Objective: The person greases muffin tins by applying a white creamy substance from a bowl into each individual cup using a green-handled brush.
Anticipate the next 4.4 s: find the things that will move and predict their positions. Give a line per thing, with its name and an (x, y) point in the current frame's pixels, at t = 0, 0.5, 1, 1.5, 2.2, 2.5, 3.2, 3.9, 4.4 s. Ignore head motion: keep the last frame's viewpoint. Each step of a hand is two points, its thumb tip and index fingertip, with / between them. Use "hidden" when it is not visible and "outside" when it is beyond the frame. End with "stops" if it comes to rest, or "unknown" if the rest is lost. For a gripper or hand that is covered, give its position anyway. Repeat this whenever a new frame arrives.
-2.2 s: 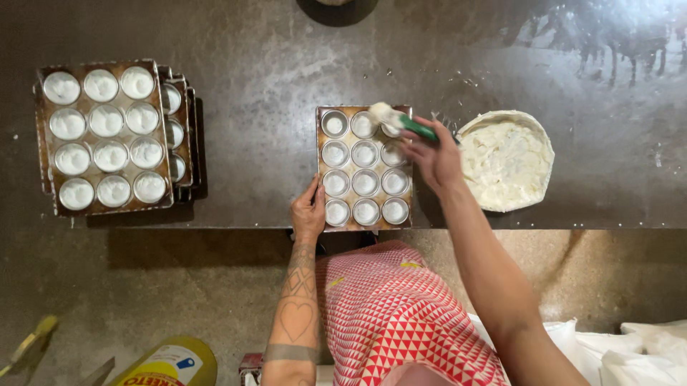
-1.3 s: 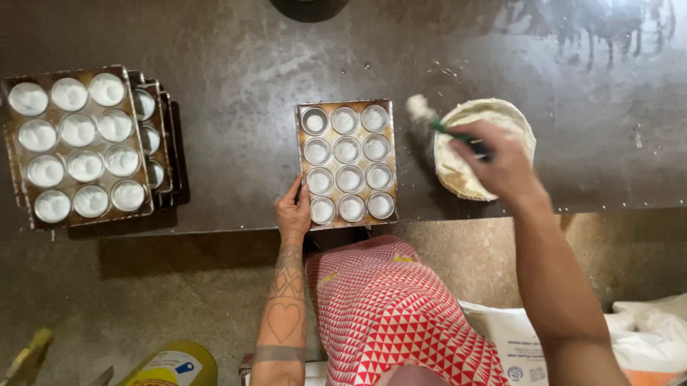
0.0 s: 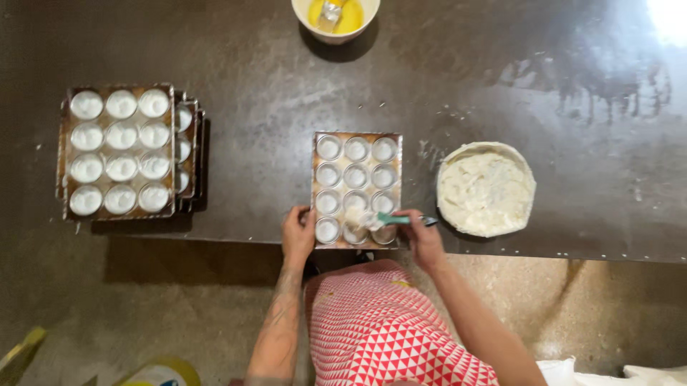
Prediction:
green-handled brush: (390, 219) (386, 208) (485, 217) (435, 208) (402, 213) (402, 216) (397, 237) (501, 212) (400, 252)
twelve-cup metal muffin tin: (356, 190) (359, 177) (355, 175) (97, 144) (119, 141) (123, 158) stops
twelve-cup metal muffin tin: hidden hidden hidden (346, 197) (346, 197) (346, 197) (346, 197) (363, 189) (348, 192)
left hand: (313, 212)/(308, 208) (308, 216)/(304, 215) (307, 228)/(313, 210) (192, 199)/(165, 186) (202, 187)/(184, 183) (185, 212)/(179, 212) (266, 222)/(264, 215) (305, 197)/(300, 187) (310, 204)/(303, 193)
right hand: (414, 212)/(398, 214) (406, 203)/(391, 204) (531, 241)/(503, 222) (475, 218)/(451, 208) (433, 219)/(415, 210) (428, 217)/(412, 209) (412, 237)/(404, 230) (507, 206)/(502, 213) (412, 274)/(399, 259)

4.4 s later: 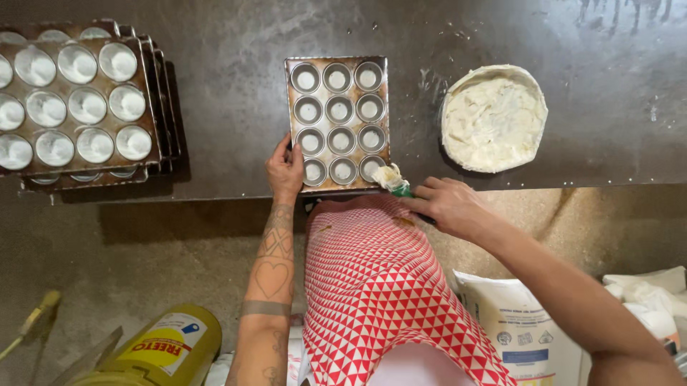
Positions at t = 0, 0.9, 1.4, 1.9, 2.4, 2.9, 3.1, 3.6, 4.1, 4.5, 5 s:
green-handled brush: (403, 190) (557, 128) (496, 142) (350, 174) (470, 146) (530, 114) (445, 144) (318, 177) (448, 146) (523, 107) (394, 157)
twelve-cup metal muffin tin: (339, 124) (343, 115) (341, 123) (327, 122) (334, 120) (345, 119) (337, 119) (325, 122) (329, 124) (335, 125) (327, 124)
left hand: (299, 145)/(290, 134) (304, 144)/(295, 132) (300, 147)/(294, 135) (301, 148)/(294, 133) (307, 149)/(301, 133) (305, 147)/(300, 131) (303, 149)/(301, 141) (302, 151)/(300, 151) (303, 151)/(302, 140) (292, 153)/(287, 138) (293, 155)/(286, 140)
right hand: (416, 212)/(401, 197) (582, 125)/(566, 127) (505, 138)/(500, 136) (359, 199)/(353, 185) (499, 146)/(481, 141) (539, 100)/(529, 108) (452, 155)/(449, 144) (320, 193)/(319, 181) (473, 143)/(458, 139) (533, 93)/(524, 101) (415, 181)/(395, 166)

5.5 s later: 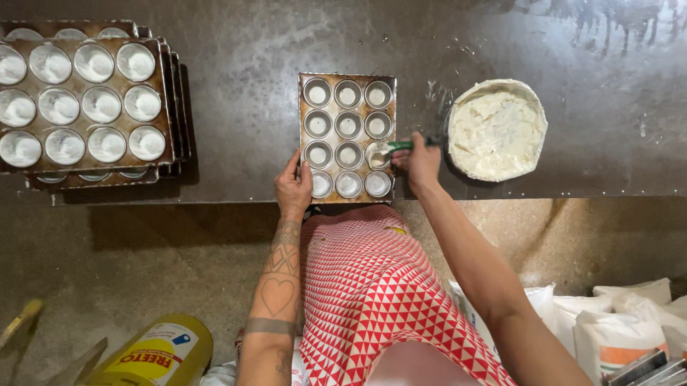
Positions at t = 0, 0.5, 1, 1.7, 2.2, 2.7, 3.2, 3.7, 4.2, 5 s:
green-handled brush: (400, 147) (554, 122) (430, 156) (398, 157) (472, 184) (517, 142) (331, 169) (344, 152) (552, 128) (391, 139)
left hand: (307, 163)/(300, 149) (309, 164)/(301, 149) (308, 165)/(301, 151) (311, 164)/(304, 149) (308, 165)/(304, 152) (305, 165)/(301, 159) (294, 167)/(293, 160) stops
right hand: (410, 132)/(398, 142) (567, 112)/(554, 116) (437, 175)/(431, 159) (431, 160)/(410, 156) (496, 187)/(480, 182) (529, 135)/(516, 137) (358, 186)/(340, 179) (366, 140)/(346, 147) (569, 119)/(554, 126) (410, 157)/(392, 143)

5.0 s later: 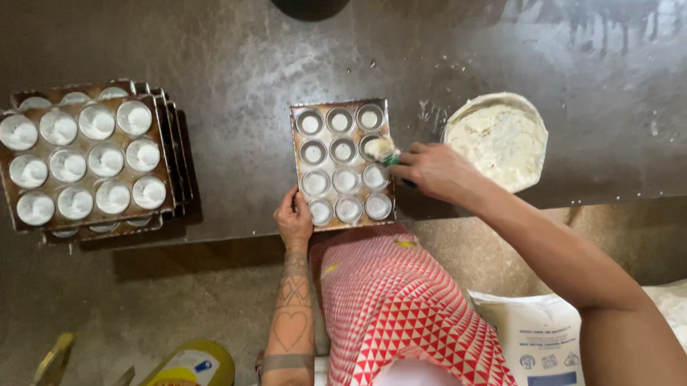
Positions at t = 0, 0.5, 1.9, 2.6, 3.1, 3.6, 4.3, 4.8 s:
green-handled brush: (392, 159) (414, 144) (349, 137) (569, 126) (483, 129) (319, 159) (534, 124) (542, 119)
right hand: (413, 174)/(393, 162) (444, 141)/(421, 141) (339, 145)/(348, 144) (594, 114)/(579, 120) (492, 135)/(490, 129) (326, 173)/(320, 164) (550, 117)/(540, 118) (552, 112)/(542, 118)

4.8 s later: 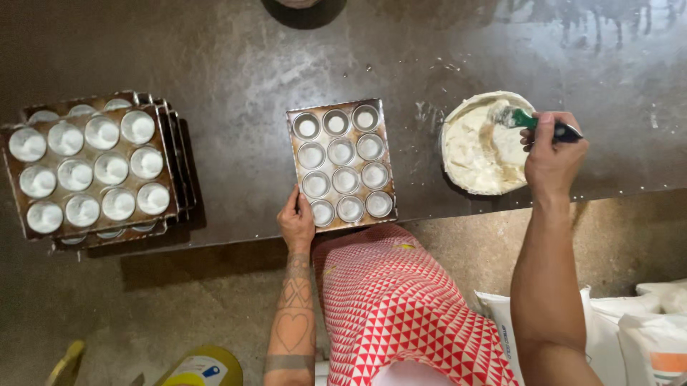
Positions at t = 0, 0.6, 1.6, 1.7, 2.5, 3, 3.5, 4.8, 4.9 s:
green-handled brush: (528, 121) (365, 124) (520, 129) (539, 131) (344, 109) (545, 109) (553, 106) (430, 141) (443, 143)
twelve-cup metal muffin tin: (342, 165) (343, 167) (346, 165) (345, 166) (346, 170) (348, 169) (346, 166) (347, 158) (346, 145)
left hand: (303, 194)/(296, 184) (303, 196)/(297, 186) (305, 194)/(298, 183) (304, 193)/(297, 184) (305, 197)/(299, 188) (309, 197)/(303, 187) (307, 197)/(301, 187) (305, 185)/(300, 180) (303, 175)/(298, 175)
right hand: (537, 114)/(528, 120) (372, 140)/(366, 130) (528, 118)/(525, 125) (556, 122)/(542, 127) (335, 111)/(343, 112) (565, 97)/(550, 103) (565, 100)/(553, 106) (453, 140)/(436, 139) (467, 140)/(450, 139)

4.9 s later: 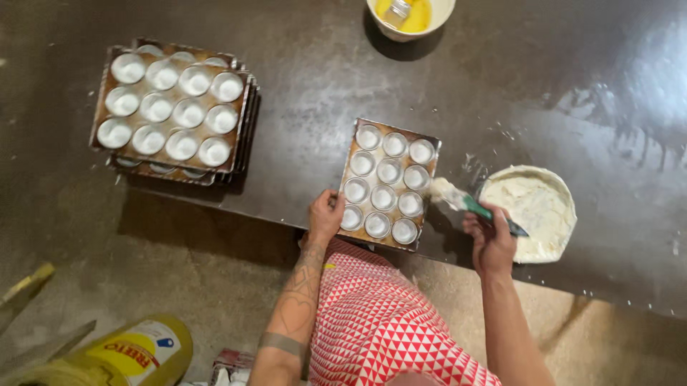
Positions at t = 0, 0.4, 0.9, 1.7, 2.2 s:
green-handled brush: (476, 207) (491, 213) (459, 213) (446, 235) (490, 247)
twelve-cup metal muffin tin: (388, 183) (392, 170) (200, 96) (174, 98) (169, 94)
left hand: (342, 196)/(336, 194) (356, 201)/(352, 180) (131, 148)/(138, 135) (171, 171)/(161, 166) (159, 170)/(154, 166)
right hand: (498, 211)/(482, 205) (517, 224)/(500, 212) (483, 222)/(468, 211) (463, 242)/(454, 231) (515, 260)/(500, 247)

